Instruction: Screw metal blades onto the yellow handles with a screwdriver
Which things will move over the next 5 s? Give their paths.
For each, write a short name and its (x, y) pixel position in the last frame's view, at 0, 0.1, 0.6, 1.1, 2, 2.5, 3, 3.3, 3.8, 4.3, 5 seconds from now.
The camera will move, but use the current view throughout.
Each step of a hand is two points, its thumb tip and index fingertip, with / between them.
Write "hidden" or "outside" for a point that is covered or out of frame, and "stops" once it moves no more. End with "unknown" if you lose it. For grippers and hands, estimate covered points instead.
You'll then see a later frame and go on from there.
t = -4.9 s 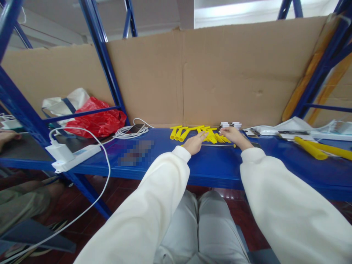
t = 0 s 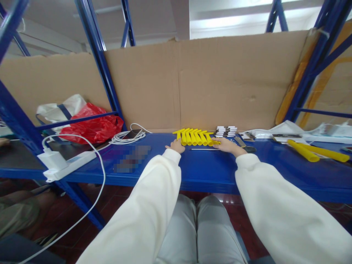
yellow T-shaped scraper handle: (303, 151) (303, 151) (304, 148) (305, 149) (219, 106) (197, 134) (198, 134) (200, 133) (198, 138) stops
black and white card sleeve: (288, 139) (288, 139) (288, 139) (288, 139) (217, 93) (191, 124) (190, 126) (192, 124) (194, 130) stops
left hand: (183, 148)/(183, 138) (182, 147)/(183, 139) (182, 144)/(184, 138) (181, 144)/(183, 138) (194, 128)/(188, 120) (188, 130)/(188, 131) (183, 131)/(180, 128) (188, 130)/(186, 129) (194, 128)/(194, 133) (190, 124)/(189, 131) (192, 122)/(192, 128)
right hand: (212, 146)/(207, 141) (215, 143)/(210, 139) (287, 141)/(292, 141) (291, 145)/(290, 146) (217, 114)/(220, 106) (199, 138)/(197, 128) (200, 139)/(198, 129) (201, 138)/(201, 128) (198, 138)/(198, 126) (199, 135)/(203, 137) (198, 134)/(203, 137)

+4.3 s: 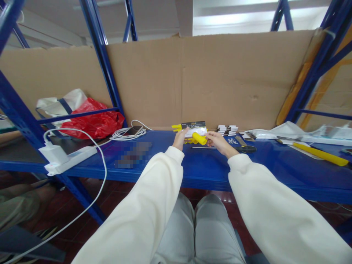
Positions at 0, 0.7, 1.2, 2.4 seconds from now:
yellow T-shaped scraper handle: (197, 137) (197, 137) (181, 133) (179, 135)
black and white card sleeve: (194, 129) (196, 129) (194, 134) (203, 135)
left hand: (191, 122)/(190, 129) (193, 120)/(193, 127) (181, 117)/(186, 125) (182, 124)/(181, 130)
right hand: (200, 133)/(204, 136) (199, 133)/(204, 135) (199, 132)/(205, 138) (209, 130)/(212, 128)

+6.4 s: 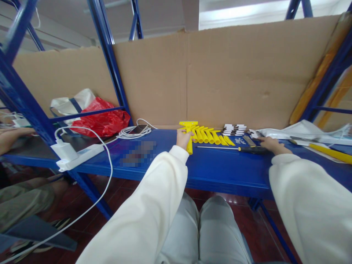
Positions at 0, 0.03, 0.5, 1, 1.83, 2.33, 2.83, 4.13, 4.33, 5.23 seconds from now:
yellow T-shaped scraper handle: (189, 136) (189, 136) (189, 136) (189, 138) (197, 145) (192, 146) stops
black-handled screwdriver: (240, 149) (240, 149) (240, 149) (240, 149) (240, 148) (239, 146) (242, 138) (243, 136) stops
left hand: (195, 134)/(185, 129) (195, 133)/(185, 129) (195, 132)/(184, 128) (193, 129)/(188, 126) (200, 137)/(202, 135) (198, 141)/(200, 138) stops
right hand: (259, 142)/(253, 139) (259, 142)/(253, 140) (258, 144)/(253, 142) (256, 136)/(250, 136) (245, 150)/(240, 149) (247, 149)/(244, 145) (249, 139)/(245, 137) (248, 138)/(246, 137) (248, 138)/(246, 137) (247, 137)/(246, 132)

